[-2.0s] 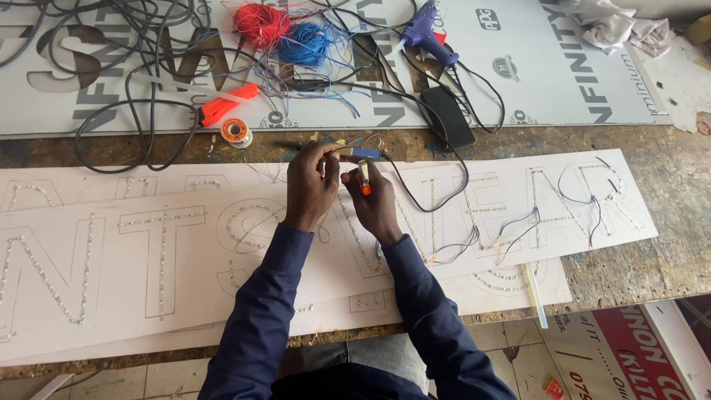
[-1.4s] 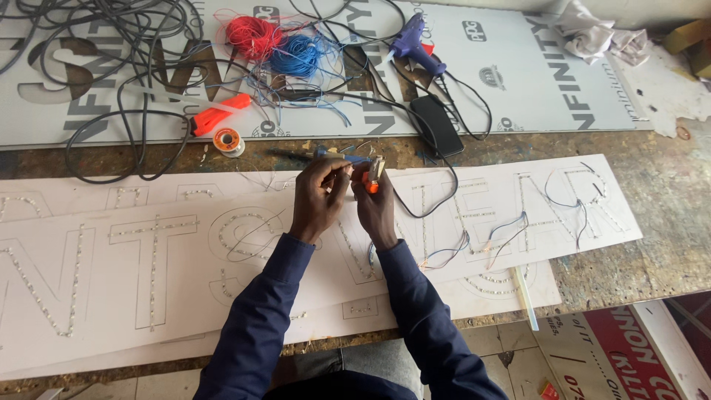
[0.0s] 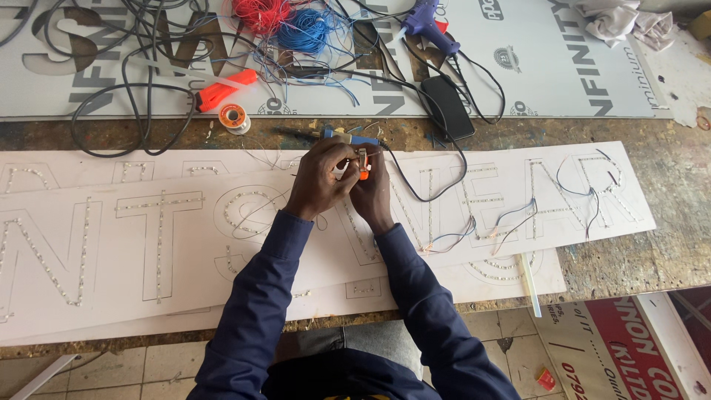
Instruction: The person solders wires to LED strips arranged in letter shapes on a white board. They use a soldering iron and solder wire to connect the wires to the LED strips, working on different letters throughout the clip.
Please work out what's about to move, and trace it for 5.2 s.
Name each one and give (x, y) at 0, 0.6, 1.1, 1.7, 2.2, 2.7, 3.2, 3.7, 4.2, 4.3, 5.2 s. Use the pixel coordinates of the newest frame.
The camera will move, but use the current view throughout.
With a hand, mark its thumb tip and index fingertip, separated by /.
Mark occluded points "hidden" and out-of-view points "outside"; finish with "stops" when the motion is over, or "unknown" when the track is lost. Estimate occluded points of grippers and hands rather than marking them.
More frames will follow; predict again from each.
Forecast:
orange-handled pliers: (363, 170) (365, 169) (363, 172) (374, 166) (361, 172) (363, 171) (369, 172) (379, 170) (413, 139) (409, 145) (420, 129)
short two-strand lead wire: (353, 159) (360, 156) (355, 155) (353, 142) (320, 134) (353, 118) (357, 121) (323, 120) (297, 119) (305, 121) (329, 110)
left hand: (357, 161)/(357, 163) (357, 160)/(362, 161) (358, 159)/(354, 165) (364, 148)/(367, 151) (337, 138)/(342, 140) (353, 133)/(359, 142) (353, 133)/(362, 139) (334, 131)/(342, 140) (302, 120)/(312, 127) (311, 121)/(319, 128) (334, 121)/(342, 125)
right hand: (348, 163)/(355, 145) (355, 166)/(361, 144) (356, 166)/(361, 155) (350, 168)/(352, 159) (341, 182)/(341, 172) (340, 175)/(344, 171) (351, 171)/(358, 170) (353, 173)/(362, 168) (394, 137)/(402, 112) (396, 141)/(399, 119) (401, 120)/(411, 121)

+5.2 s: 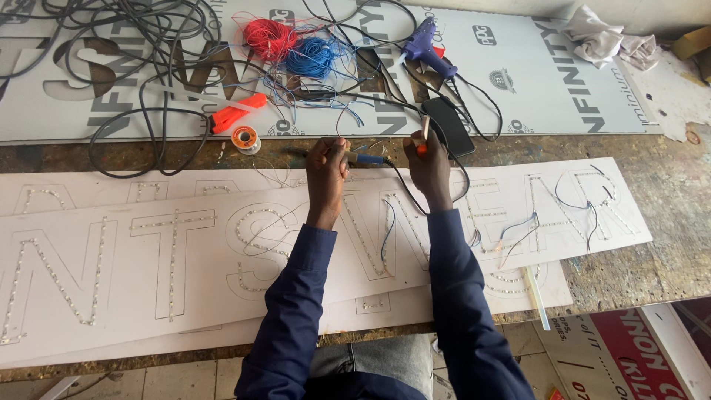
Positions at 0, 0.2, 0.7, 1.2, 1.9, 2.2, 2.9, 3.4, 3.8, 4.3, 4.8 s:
blue-handled soldering iron: (352, 158) (352, 158) (337, 159) (339, 152) (428, 165) (398, 167) (390, 169) (376, 181) (374, 171) (340, 177) (337, 176)
short two-strand lead wire: (338, 128) (338, 128) (329, 125) (296, 127) (337, 158) (347, 163) (325, 178) (335, 188) (344, 186) stops
loose strand of solder wire: (273, 222) (273, 222) (273, 222) (273, 222) (273, 222) (273, 222) (273, 222) (273, 222) (347, 205) stops
left hand: (342, 138)/(349, 142) (341, 138)/(348, 142) (333, 135)/(339, 139) (310, 133)/(316, 137) (346, 161)/(348, 159) (350, 165)/(352, 163) (323, 178)/(329, 183) (331, 188)/(335, 189) (344, 185)/(345, 188) (342, 194)/(344, 193) (345, 190)/(337, 186)
right hand: (404, 136)/(413, 137) (395, 145)/(413, 141) (361, 165)/(361, 145) (369, 154)/(371, 145) (373, 158)/(371, 155) (355, 170)/(357, 166) (357, 165)/(352, 174) (351, 170)/(349, 175) (346, 180)/(348, 178) stops

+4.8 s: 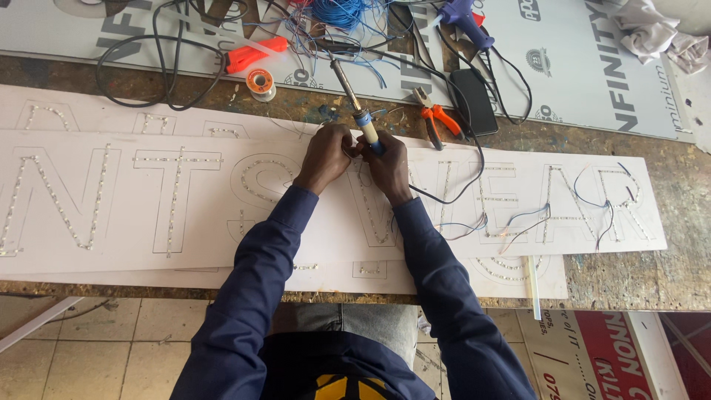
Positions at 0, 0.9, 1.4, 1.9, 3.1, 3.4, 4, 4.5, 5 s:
blue-handled soldering iron: (362, 118) (403, 105) (382, 103) (369, 103) (389, 94) (406, 86) (416, 83) (450, 92) (454, 90)
short two-strand lead wire: (355, 146) (359, 151) (359, 147) (356, 139) (335, 138) (341, 127) (329, 96) (311, 65) (316, 73)
loose strand of solder wire: (359, 167) hidden hidden hidden (352, 147) stops
left hand: (359, 150)/(351, 145) (353, 147)/(350, 147) (355, 149)/(352, 145) (357, 148)/(353, 146) (353, 152)/(352, 134) (345, 131)/(348, 122) (322, 98)/(331, 88) (303, 106)/(323, 63) (315, 90)/(318, 65)
right hand: (359, 144)/(360, 138) (374, 127)/(379, 124) (366, 137)/(371, 134) (364, 136)/(370, 130) (377, 126)/(383, 122) (401, 116)/(405, 105) (417, 116)/(408, 104) (411, 128)/(431, 107) (477, 109)/(475, 99)

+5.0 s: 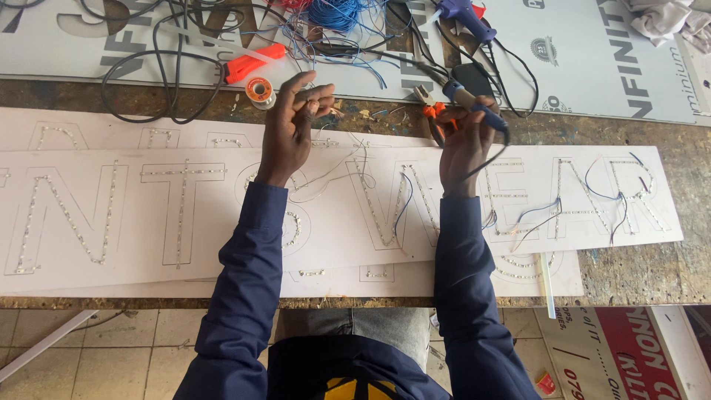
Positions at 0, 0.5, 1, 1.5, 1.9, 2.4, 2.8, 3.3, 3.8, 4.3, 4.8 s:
blue-handled soldering iron: (455, 91) (455, 112) (445, 128) (435, 131) (433, 131) (431, 131) (432, 130) (434, 131) (435, 131) (446, 125) (456, 116)
short two-strand lead wire: (313, 84) (336, 118) (349, 134) (356, 143) (355, 145) (355, 144) (356, 144) (357, 144) (356, 143) (361, 140) (354, 134)
left hand: (313, 102)/(315, 76) (342, 119)/(344, 115) (350, 137)/(352, 142) (352, 144)/(350, 153) (352, 146)/(351, 154) (352, 145)/(350, 153) (352, 145)/(349, 155) (351, 146)/(349, 155) (351, 148)/(350, 154) (358, 141)/(361, 142) (351, 134)/(353, 133)
right hand: (479, 110)/(478, 99) (504, 120)/(481, 107) (498, 120)/(465, 118) (486, 118)/(458, 119) (482, 117)/(454, 119) (480, 117)/(453, 119) (481, 117)/(453, 118) (476, 120)/(455, 125) (479, 117)/(456, 119) (493, 117)/(462, 114) (500, 115)/(482, 112)

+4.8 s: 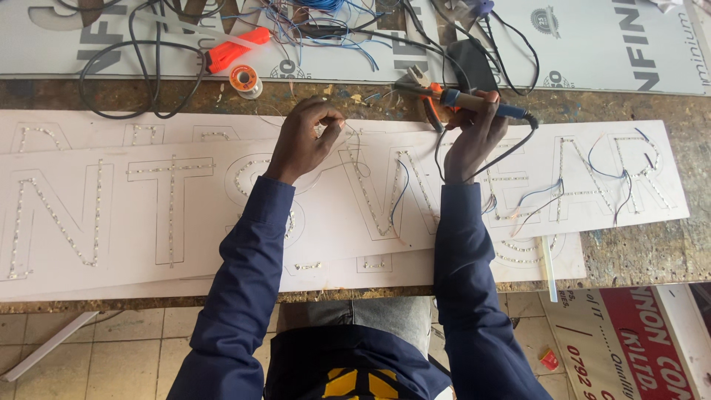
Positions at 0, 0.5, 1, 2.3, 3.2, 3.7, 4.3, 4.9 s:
blue-handled soldering iron: (451, 98) (457, 100) (458, 99) (455, 99) (424, 115) (422, 117) (396, 84) (388, 88)
short two-strand lead wire: (344, 122) (344, 121) (383, 138) (333, 130) (343, 131) (344, 131) (358, 109) (358, 109)
left hand: (341, 122)/(343, 121) (343, 117)/(346, 117) (379, 143)/(387, 143) (338, 125)/(344, 119) (339, 137)/(345, 133) (340, 135)/(344, 134) (353, 118)/(355, 117) (352, 117)/(355, 118)
right hand: (497, 95)/(478, 92) (501, 98)/(478, 95) (504, 97)/(480, 95) (499, 98)/(476, 96) (470, 99)/(446, 103) (466, 101)/(444, 104) (392, 128)/(391, 105) (389, 130)/(386, 108)

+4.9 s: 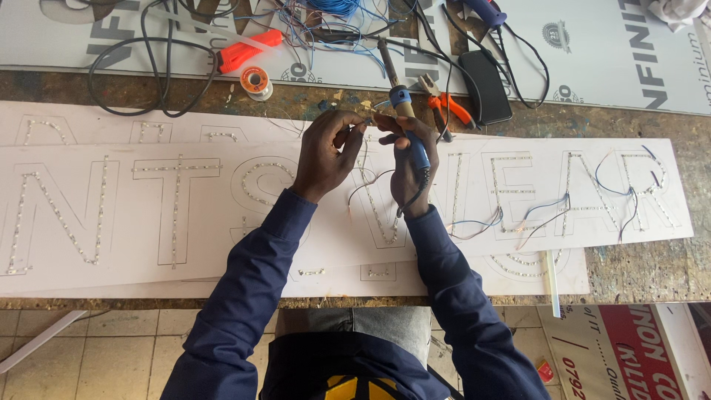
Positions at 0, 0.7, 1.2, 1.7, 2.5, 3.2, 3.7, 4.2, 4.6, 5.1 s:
blue-handled soldering iron: (401, 98) (410, 95) (448, 115) (428, 137) (420, 139) (419, 139) (423, 137) (432, 122) (433, 115) (440, 113)
short two-strand lead wire: (370, 118) (369, 115) (359, 137) (352, 140) (351, 139) (351, 140) (352, 139) (356, 137) (358, 131) (362, 134)
left hand: (363, 125)/(366, 126) (360, 122)/(364, 122) (356, 137)/(359, 138) (350, 144)/(354, 142) (350, 142)/(354, 141) (349, 140)/(353, 142) (350, 141)/(353, 140) (350, 138)/(357, 133) (354, 134)/(358, 133) (363, 133)/(365, 134)
right hand: (400, 140)/(398, 118) (411, 137)/(407, 113) (485, 138)/(466, 111) (478, 135)/(445, 131) (470, 136)/(438, 133) (469, 135)/(437, 132) (472, 133)/(440, 129) (479, 131)/(453, 118) (473, 128)/(455, 112) (484, 125)/(462, 109)

